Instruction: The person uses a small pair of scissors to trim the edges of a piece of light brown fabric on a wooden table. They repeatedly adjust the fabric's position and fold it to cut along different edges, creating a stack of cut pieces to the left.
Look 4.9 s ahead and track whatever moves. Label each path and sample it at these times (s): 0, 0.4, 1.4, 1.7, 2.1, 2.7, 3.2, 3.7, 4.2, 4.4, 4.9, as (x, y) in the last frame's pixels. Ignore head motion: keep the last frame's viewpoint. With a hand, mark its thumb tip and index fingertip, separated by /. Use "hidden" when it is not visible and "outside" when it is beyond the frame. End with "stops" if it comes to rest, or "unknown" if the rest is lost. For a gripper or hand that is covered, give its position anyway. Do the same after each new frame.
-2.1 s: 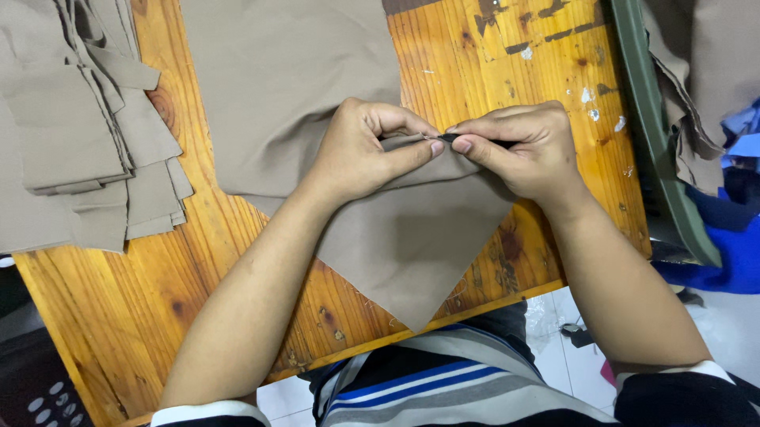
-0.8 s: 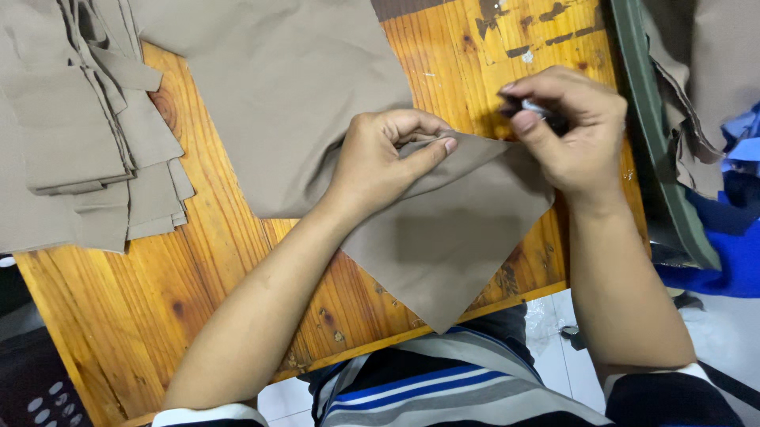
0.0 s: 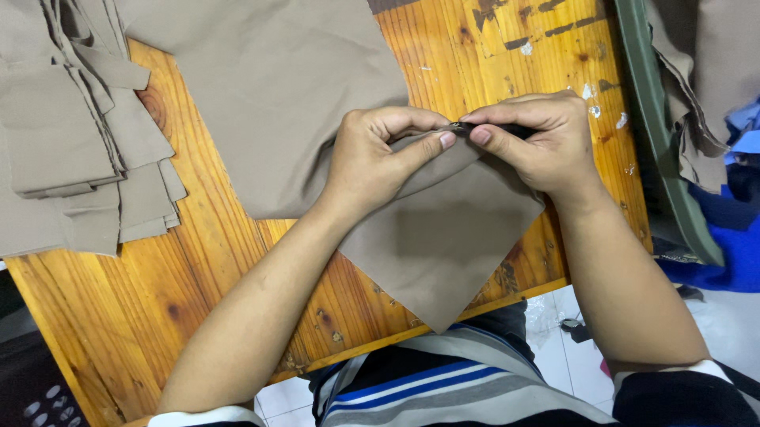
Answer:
small black thread snips: (492, 128) (493, 128) (490, 130) (488, 133) (501, 131) (513, 150) (518, 134) (476, 141) (481, 141) stops
left hand: (448, 137)/(457, 121) (449, 138)/(458, 122) (448, 142)/(455, 127) (447, 144)/(458, 129) (448, 145)/(456, 130) (436, 146)/(409, 126) (443, 151)/(434, 142) (443, 144)/(444, 139) stops
right hand: (464, 130)/(466, 121) (464, 128)/(465, 121) (459, 133)/(462, 122) (458, 135)/(461, 127) (460, 149)/(465, 120) (463, 168)/(467, 150) (476, 142)/(482, 134) (448, 146)/(454, 117) (452, 145)/(460, 122) (454, 146)/(463, 118) (454, 145)/(458, 125)

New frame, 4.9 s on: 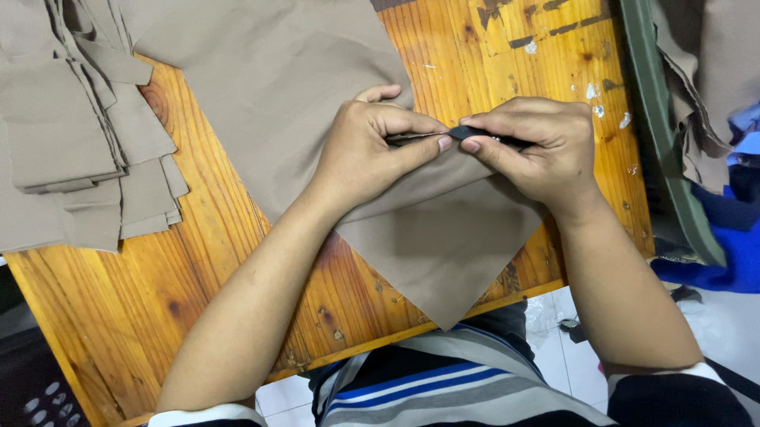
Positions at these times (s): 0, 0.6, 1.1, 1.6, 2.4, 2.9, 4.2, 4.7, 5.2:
small black thread snips: (489, 138) (479, 139) (479, 139) (486, 137) (555, 150) (521, 130) (489, 142) stops
light brown fabric piece: (348, 136) (345, 138) (345, 138) (346, 138) (349, 193) (367, 191) stops
left hand: (450, 141)/(450, 136) (444, 143)/(451, 137) (445, 141)/(452, 135) (449, 143)/(448, 138) (452, 200)/(393, 204) (431, 152)/(448, 139) (448, 153)/(454, 139) stops
right hand: (458, 142)/(463, 122) (448, 147)/(456, 121) (449, 146)/(456, 123) (453, 141)/(457, 125) (517, 182)/(518, 138) (477, 167)/(482, 118) (462, 149)/(465, 133) stops

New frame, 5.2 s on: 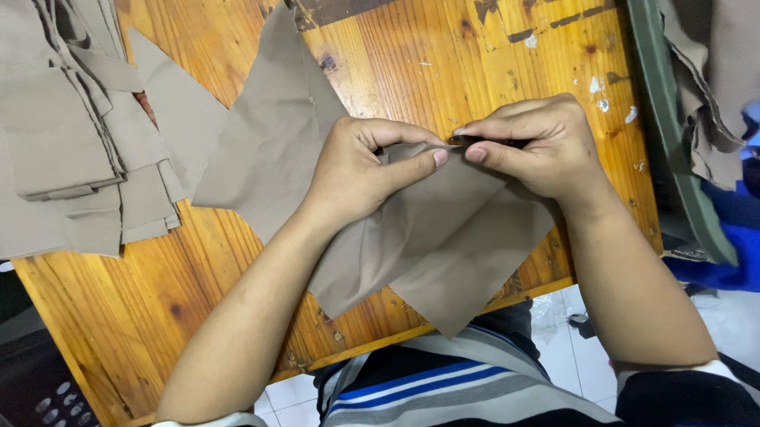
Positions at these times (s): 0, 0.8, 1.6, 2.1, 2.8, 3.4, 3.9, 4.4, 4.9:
small black thread snips: (489, 142) (496, 141) (512, 134) (519, 136) (527, 115) (524, 124) (515, 133) (516, 125) (526, 113)
left hand: (445, 157)/(448, 142) (446, 155)/(448, 141) (437, 151)/(437, 148) (440, 155)/(445, 143) (435, 154)/(431, 155) (456, 160)/(464, 148) (457, 158)/(465, 146) (450, 158)/(458, 146) (458, 155)/(455, 156)
right hand: (461, 151)/(460, 135) (465, 142)/(466, 134) (476, 185)/(474, 114) (462, 142)/(469, 136) (492, 111)/(492, 120) (473, 119)/(475, 116) (459, 153)/(463, 142) (472, 128)/(471, 128) (488, 110)/(486, 119)

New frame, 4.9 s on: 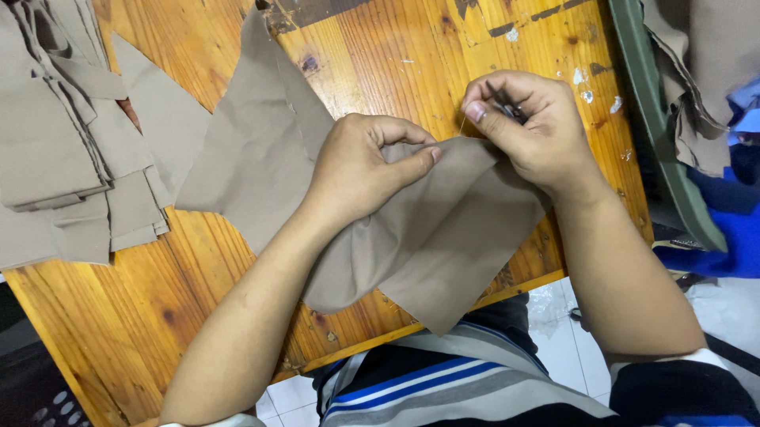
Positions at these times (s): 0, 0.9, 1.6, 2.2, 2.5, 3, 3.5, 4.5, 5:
small black thread snips: (506, 106) (505, 103) (504, 134) (502, 132) (505, 135) (503, 134) (504, 137) (505, 138) (498, 142)
right hand: (468, 104)/(467, 113) (508, 102)/(480, 92) (489, 152)/(469, 127) (484, 146)/(464, 127) (486, 149)/(469, 136) (485, 150)/(467, 130) (487, 152)/(470, 140) (484, 153)/(471, 137) (472, 157)/(463, 136)

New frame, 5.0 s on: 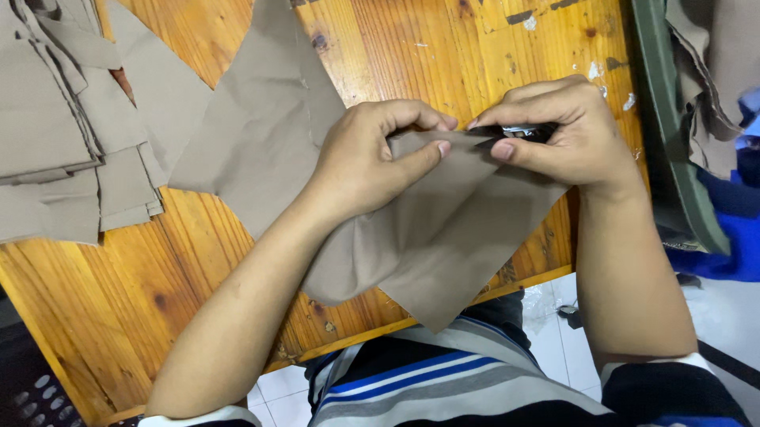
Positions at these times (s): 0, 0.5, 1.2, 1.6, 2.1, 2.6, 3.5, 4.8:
small black thread snips: (513, 133) (556, 87) (446, 39) (421, 56) (430, 39) (385, 111) (384, 124) (387, 125)
light brown fabric piece: (356, 187) (356, 185) (320, 181) (311, 177) (312, 186) (314, 191) (307, 192) (308, 193)
left hand: (447, 144)/(447, 139) (440, 143)/(444, 134) (323, 129)/(344, 128) (341, 131)/(352, 119) (338, 140)/(344, 134) (342, 149)/(346, 133) (342, 148)/(349, 135) (347, 152)/(354, 136)
right hand: (485, 148)/(476, 126) (475, 147)/(537, 102) (387, 106)/(441, 64) (367, 114)/(414, 84) (431, 24)/(426, 39) (365, 129)/(339, 94) (364, 149)/(350, 124) (364, 144)/(353, 131)

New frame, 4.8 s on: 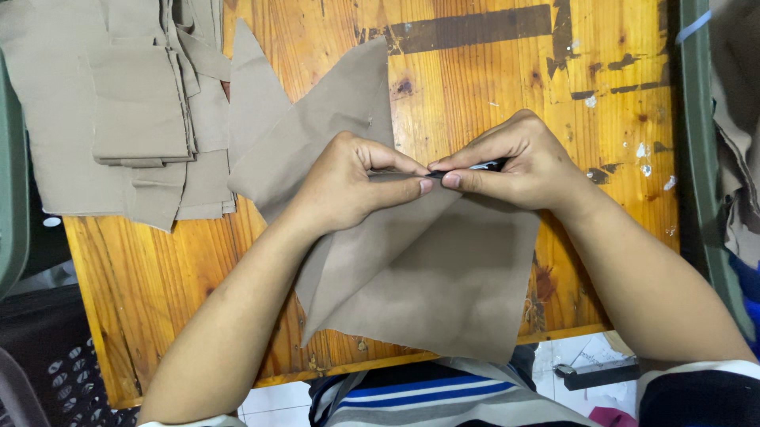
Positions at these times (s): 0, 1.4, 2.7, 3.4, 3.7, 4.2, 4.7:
small black thread snips: (468, 171) (463, 170) (463, 169) (497, 147) (507, 141) (475, 166) (466, 177)
left hand: (429, 188)/(437, 175) (427, 188)/(433, 176) (436, 187)/(437, 175) (410, 190)/(418, 176) (423, 190)/(429, 176) (425, 192)/(423, 175) (430, 195)/(428, 180)
right hand: (442, 183)/(436, 170) (435, 188)/(429, 170) (433, 182)/(429, 169) (466, 172)/(463, 138) (471, 164)/(474, 129) (442, 188)/(440, 154) (431, 201)/(429, 172)

